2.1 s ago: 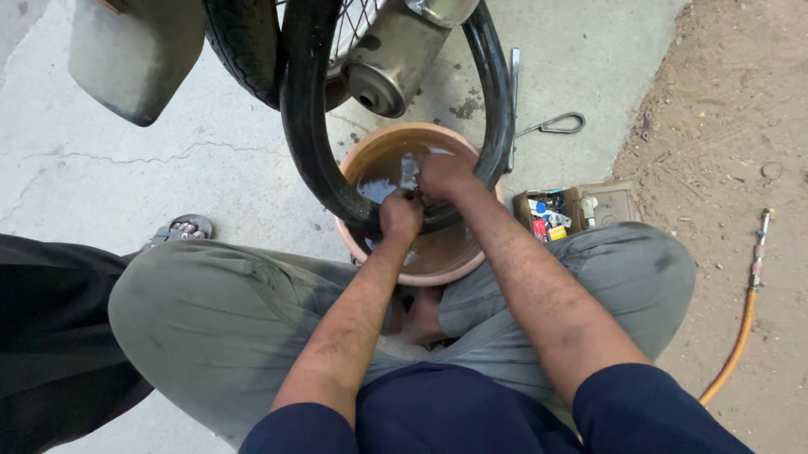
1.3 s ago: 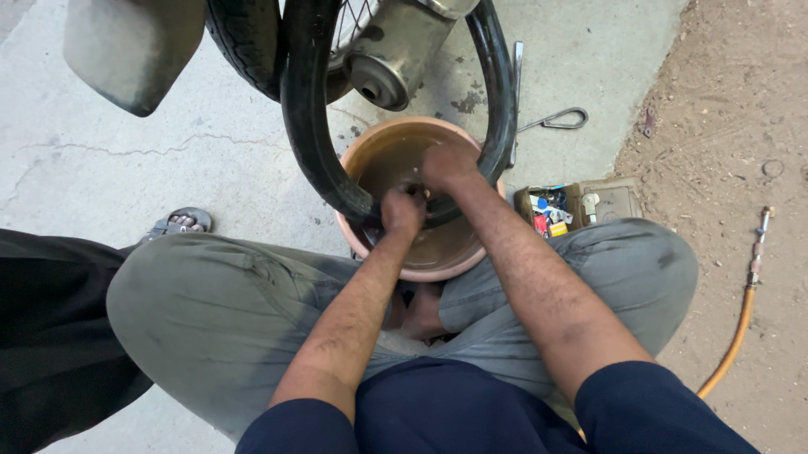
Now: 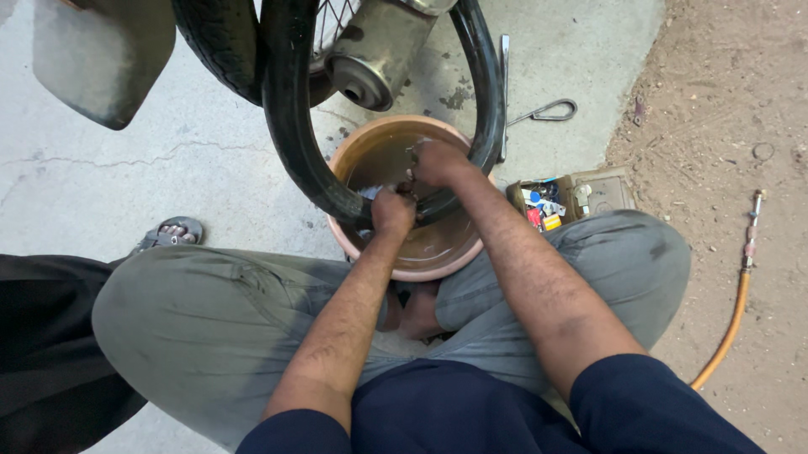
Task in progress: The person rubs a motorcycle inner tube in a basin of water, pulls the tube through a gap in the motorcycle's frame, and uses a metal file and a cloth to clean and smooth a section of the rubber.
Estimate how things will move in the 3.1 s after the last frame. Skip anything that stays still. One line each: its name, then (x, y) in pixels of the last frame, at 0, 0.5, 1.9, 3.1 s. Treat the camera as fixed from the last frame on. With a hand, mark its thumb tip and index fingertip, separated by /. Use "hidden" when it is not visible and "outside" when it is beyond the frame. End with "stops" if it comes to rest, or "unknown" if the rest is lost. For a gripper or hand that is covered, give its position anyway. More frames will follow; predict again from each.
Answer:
black rubber inner tube: (348, 207) (347, 205) (329, 199) (315, 198)
left hand: (412, 195)/(410, 189) (414, 183)/(410, 181) (425, 191)/(388, 161) (298, 173)/(285, 164)
right hand: (410, 169)/(415, 160) (404, 169)/(414, 156) (445, 105)/(433, 117) (579, 96)/(573, 102)

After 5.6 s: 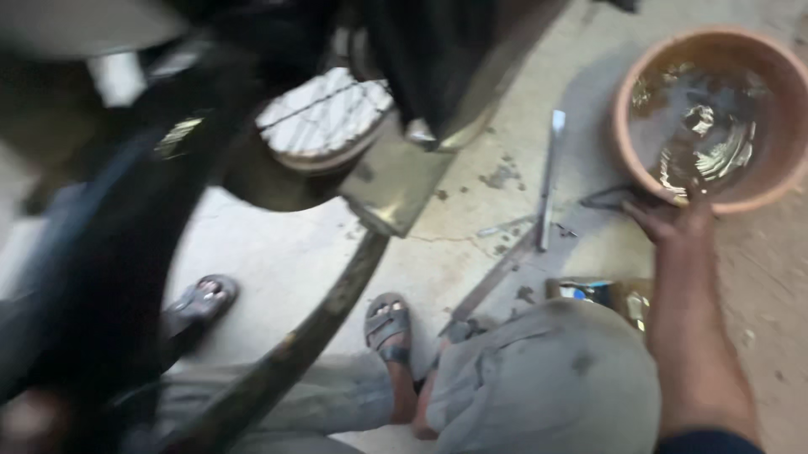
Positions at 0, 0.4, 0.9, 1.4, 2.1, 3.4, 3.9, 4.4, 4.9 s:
black rubber inner tube: (101, 303) (282, 357) (328, 332) (347, 265) (324, 359) (320, 318) (327, 335) (323, 372) (312, 317)
round terracotta-colored basin: (711, 120) (709, 137) stops
dark dirty rag: hidden hidden hidden hidden hidden hidden hidden (490, 400) (459, 400)
left hand: (51, 365)/(64, 361) (283, 417)/(303, 366) (370, 69)/(330, 65) (339, 68)/(305, 88) (223, 288)/(260, 267) (303, 321)/(340, 315) (309, 341)/(351, 324) (257, 375)/(317, 325) (295, 333)/(348, 316)
right hand: (695, 171)/(660, 169) (507, 342)/(468, 279) outside/(359, 431) (443, 325)/(449, 298) (455, 381)/(454, 373) (510, 248)/(510, 220) (477, 258)/(486, 249) (460, 314)/(460, 302) (460, 377)/(465, 362)

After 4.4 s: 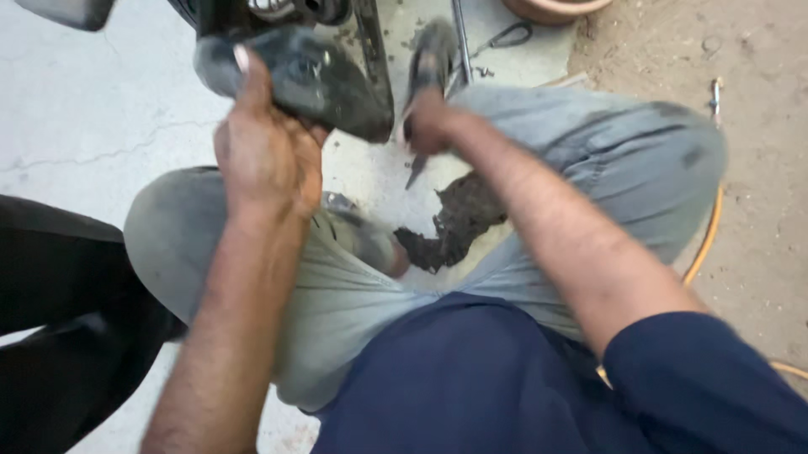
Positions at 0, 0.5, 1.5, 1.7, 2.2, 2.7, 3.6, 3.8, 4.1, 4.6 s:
black rubber inner tube: (297, 76) (271, 62) (283, 11) (307, 71) (314, 82) (308, 79) (325, 87) (330, 81) (301, 80) (310, 83)
dark dirty rag: (457, 221) (430, 233) (420, 29) (419, 85) (371, 88) (443, 64) (390, 1) outside (344, 36) (349, 40)
left hand: (233, 45)/(278, 35) (259, 70)/(306, 64) outside (286, 66)/(309, 60) (310, 98)/(331, 108) (301, 91)/(327, 88) (341, 112)/(354, 132) (334, 109)/(353, 106) (327, 109)/(341, 105) (330, 108)/(339, 117)
right hand: (410, 146)/(408, 142) (426, 221)/(427, 213) outside (384, 41)/(377, 24) (364, 84)/(360, 75) (422, 32)/(439, 22) (391, 10)/outside (420, 1)/outside (350, 79)/(351, 45) (344, 71)/(356, 58)

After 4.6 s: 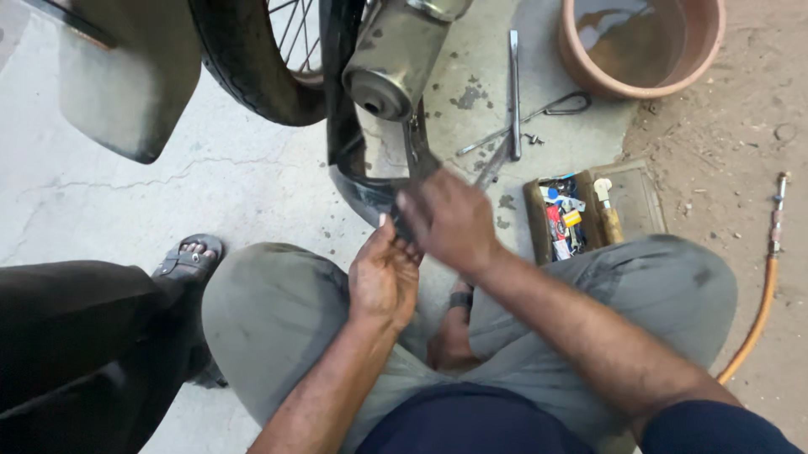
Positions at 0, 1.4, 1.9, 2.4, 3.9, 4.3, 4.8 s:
black rubber inner tube: (366, 193) (385, 198) (386, 197) (390, 199) (399, 215) (392, 218) (388, 206)
dark dirty rag: (417, 195) (497, 228) (496, 289) (495, 285) (486, 249) (481, 246) (474, 245)
left hand: (383, 218)/(391, 228) (367, 215)/(399, 207) (372, 217)/(404, 212) (381, 218)/(412, 218) (435, 254)/(436, 232) (432, 257)/(432, 227) (407, 235)/(416, 216)
right hand: (403, 196)/(416, 184) (485, 215)/(486, 199) (485, 289)/(484, 280) (484, 285)/(479, 275) (457, 213)/(451, 209) (449, 213)/(449, 216) (445, 204)/(444, 203)

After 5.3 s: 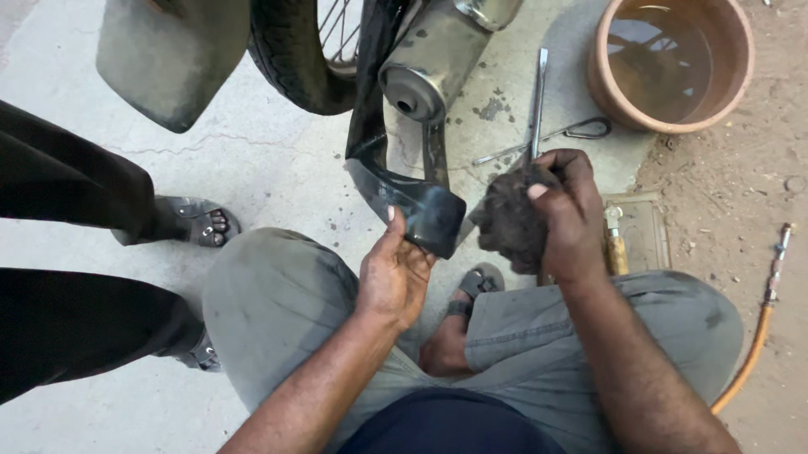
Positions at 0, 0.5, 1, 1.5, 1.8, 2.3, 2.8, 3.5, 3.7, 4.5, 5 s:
dark dirty rag: (511, 221) (443, 238) (522, 257) (468, 260) (494, 228) (446, 248) (503, 258) (499, 240) (492, 256) stops
left hand: (390, 211)/(423, 213) (394, 215)/(438, 219) (371, 203)/(411, 202) (365, 205)/(401, 210) (371, 203)/(413, 209) (368, 202)/(405, 206) (381, 206)/(404, 199) (386, 207)/(413, 206) (387, 211)/(416, 209) (389, 211)/(416, 214) (426, 230)/(437, 222)
right hand: (533, 185)/(536, 167) (431, 237)/(425, 218) (499, 239)/(498, 220) (460, 260)/(455, 242) (465, 234)/(466, 215) (433, 259)/(429, 237) (487, 247)/(472, 228) (495, 207)/(490, 191) (472, 208)/(463, 191) (464, 215)/(459, 210) (472, 206)/(464, 201)

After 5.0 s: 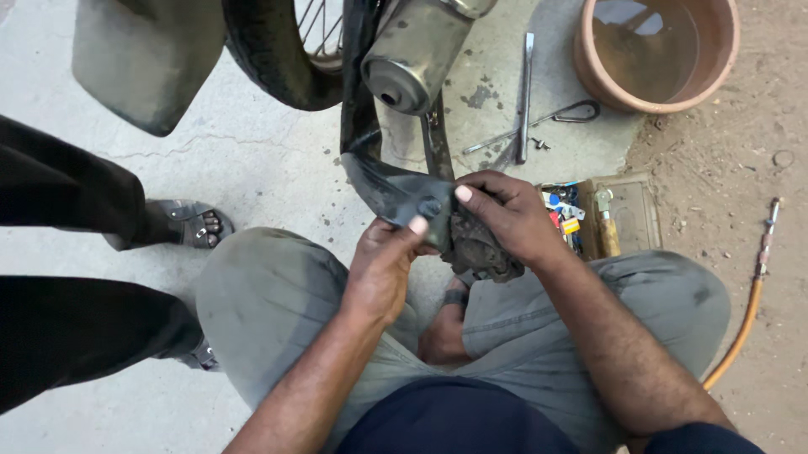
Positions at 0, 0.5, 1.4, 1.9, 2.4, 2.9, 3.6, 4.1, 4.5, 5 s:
black rubber inner tube: (395, 193) (401, 200) (396, 199) (389, 192) (382, 189) (367, 181) (372, 172) (397, 189) (402, 193) (388, 191)
dark dirty rag: (480, 245) (484, 246) (484, 243) (506, 192) (461, 189) (500, 189) (417, 205) (488, 171) (485, 161) (477, 168)
left hand: (417, 222)/(427, 213) (435, 246)/(433, 222) (435, 246)/(436, 213) (425, 232)/(427, 201) (358, 199)/(394, 183) (358, 199)/(389, 180) (366, 209)/(425, 196) (375, 203)/(417, 195) (364, 206)/(411, 197) (348, 201)/(395, 192)
right hand: (462, 196)/(454, 190) (462, 196)/(460, 194) (462, 195)/(458, 192) (528, 143)/(518, 140) (502, 176)/(498, 156) (518, 172)/(520, 142) (414, 211)/(413, 188) (472, 168)/(483, 143) (476, 154)/(485, 128) (464, 169)/(475, 147)

